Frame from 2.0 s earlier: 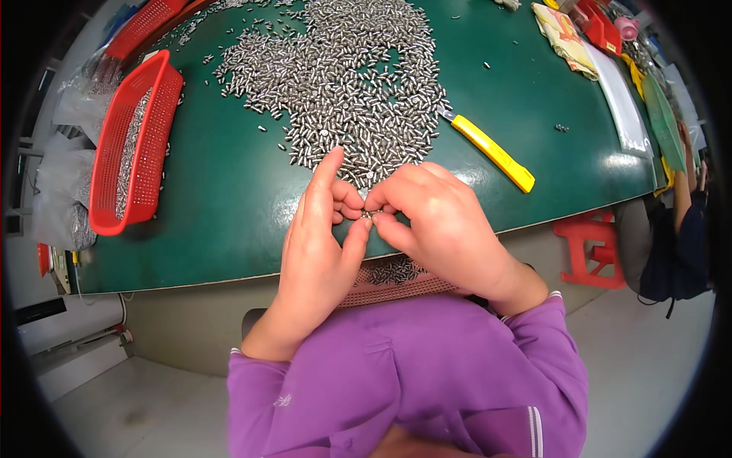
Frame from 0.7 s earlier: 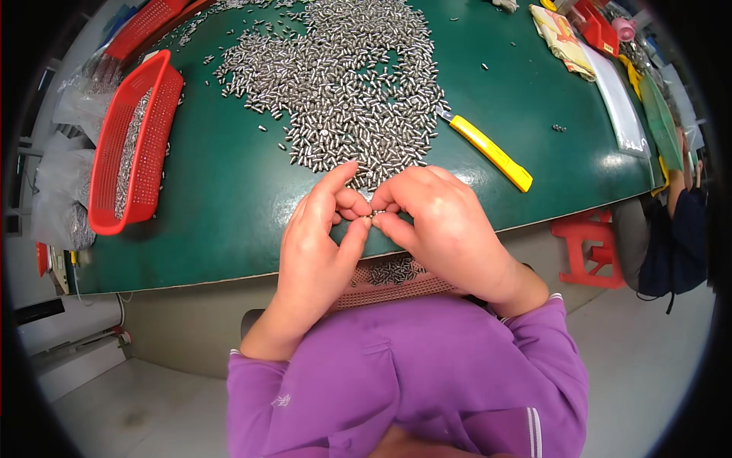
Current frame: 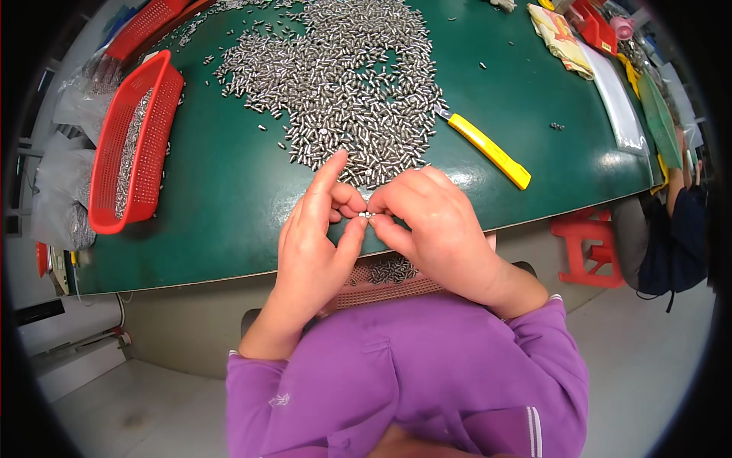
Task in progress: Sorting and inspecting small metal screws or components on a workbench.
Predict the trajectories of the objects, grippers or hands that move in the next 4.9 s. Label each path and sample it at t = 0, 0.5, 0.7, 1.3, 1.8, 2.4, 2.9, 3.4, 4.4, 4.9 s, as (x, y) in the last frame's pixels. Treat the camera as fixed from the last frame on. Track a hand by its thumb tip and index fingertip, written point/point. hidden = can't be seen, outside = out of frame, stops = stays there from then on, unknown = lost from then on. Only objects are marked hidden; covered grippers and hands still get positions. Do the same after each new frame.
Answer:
small bunch of silver metal pins: hidden hidden hidden (364, 192) (364, 200) (366, 206) (362, 206) (361, 207) (363, 214) (367, 220)
left hand: (357, 218)/(343, 151) (350, 223)/(342, 150) (337, 219)/(321, 146) (353, 205)/(336, 140) (352, 209)/(347, 149) (355, 211)/(353, 158) (350, 211)/(343, 159) (349, 213)/(340, 161) (351, 219)/(339, 167) (356, 224)/(343, 172)
right hand: (382, 220)/(382, 208) (383, 226)/(383, 206) (371, 227)/(369, 209) (386, 200)/(386, 186) (380, 205)/(385, 195) (379, 209)/(377, 196) (378, 214)/(376, 201) (375, 211)/(373, 198) (374, 222)/(379, 211) (377, 225)/(379, 211)

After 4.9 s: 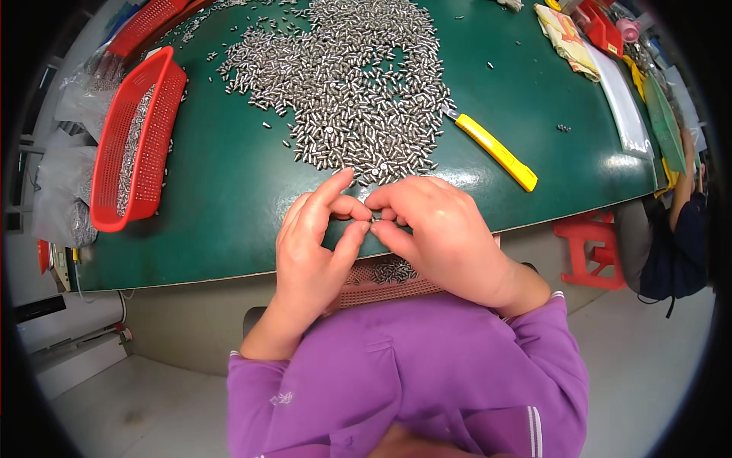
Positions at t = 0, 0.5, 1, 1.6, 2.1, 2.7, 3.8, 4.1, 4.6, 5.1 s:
small bunch of silver metal pins: hidden hidden hidden hidden (378, 193) (372, 205) (376, 210) stops
left hand: (361, 224)/(349, 171) (357, 224)/(341, 165) (358, 227)/(345, 166) (330, 217)/(301, 152) (368, 202)/(363, 137) (363, 211)/(360, 152) (363, 212)/(358, 158) (363, 217)/(359, 160) (361, 221)/(361, 163) (357, 220)/(356, 161)
right hand: (382, 225)/(385, 212) (383, 227)/(388, 216) (397, 230)/(391, 222) (384, 258)/(376, 240) (396, 200)/(392, 186) (391, 212)/(389, 196) (387, 219)/(392, 203) stops

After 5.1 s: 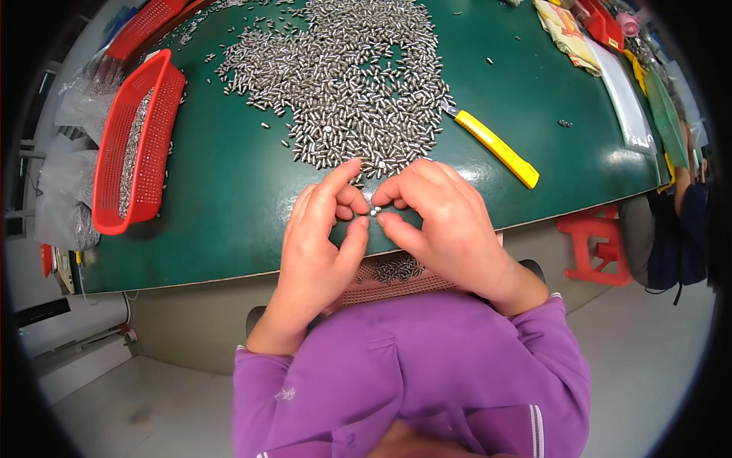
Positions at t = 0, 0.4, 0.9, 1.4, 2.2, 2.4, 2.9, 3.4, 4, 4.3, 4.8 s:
small bunch of silver metal pins: (374, 212) (379, 246) hidden hidden hidden hidden hidden hidden hidden hidden hidden
left hand: (358, 219)/(355, 160) (340, 207)/(324, 147) (355, 200)/(362, 148) (359, 211)/(362, 159) (353, 216)/(348, 142) (355, 214)/(343, 140) (359, 216)/(354, 151) (358, 224)/(347, 149) (351, 200)/(339, 138) (361, 201)/(356, 139) (361, 213)/(366, 153)
right hand: (391, 218)/(391, 203) (389, 253)/(385, 238) (403, 188)/(404, 177) (386, 206)/(393, 196) (386, 212)/(391, 201) (385, 215)/(392, 204) (383, 218)/(390, 205) (387, 224)/(389, 206) (391, 235)/(391, 215) (396, 197)/(392, 182) (396, 211)/(395, 197)

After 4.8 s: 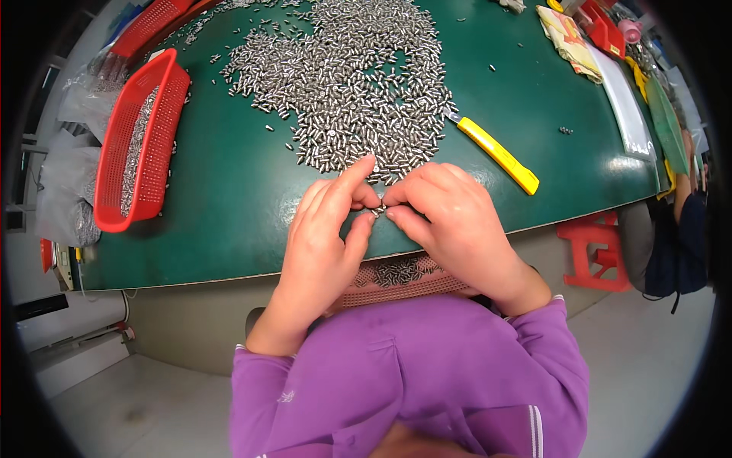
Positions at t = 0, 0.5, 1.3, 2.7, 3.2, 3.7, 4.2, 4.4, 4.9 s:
small bunch of silver metal pins: (379, 210) (377, 216) (379, 214) (378, 223) (377, 225) (373, 225) (377, 223) (381, 248) hidden
left hand: (363, 216)/(370, 157) (370, 224)/(371, 158) (357, 224)/(354, 157) (365, 229)/(367, 170) (365, 231)/(367, 177) (366, 232)/(363, 171) (366, 234)/(367, 176) (368, 257)/(383, 202) (369, 202)/(360, 140)
right hand: (398, 215)/(397, 201) (396, 219)/(395, 205) (402, 218)/(394, 197) (390, 231)/(396, 219) (395, 231)/(400, 219) (392, 232)/(395, 220) (391, 235)/(394, 218) (398, 256)/(399, 241) (403, 192)/(402, 180)

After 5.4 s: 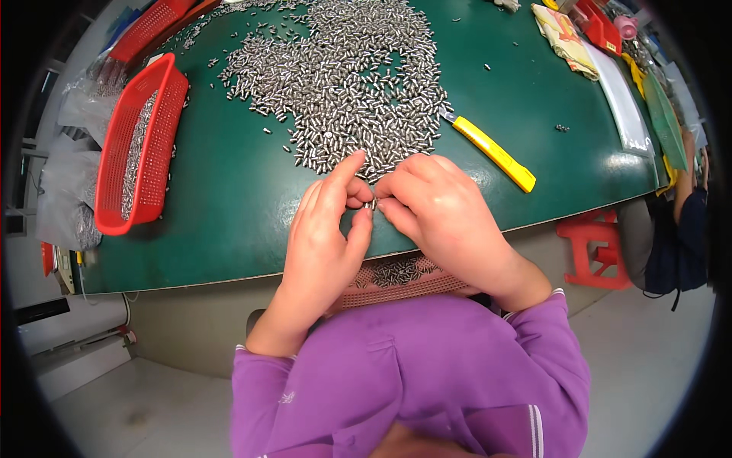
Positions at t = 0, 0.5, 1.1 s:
left hand: (361, 212)/(362, 153) (360, 218)/(372, 165) (360, 222)/(363, 161)

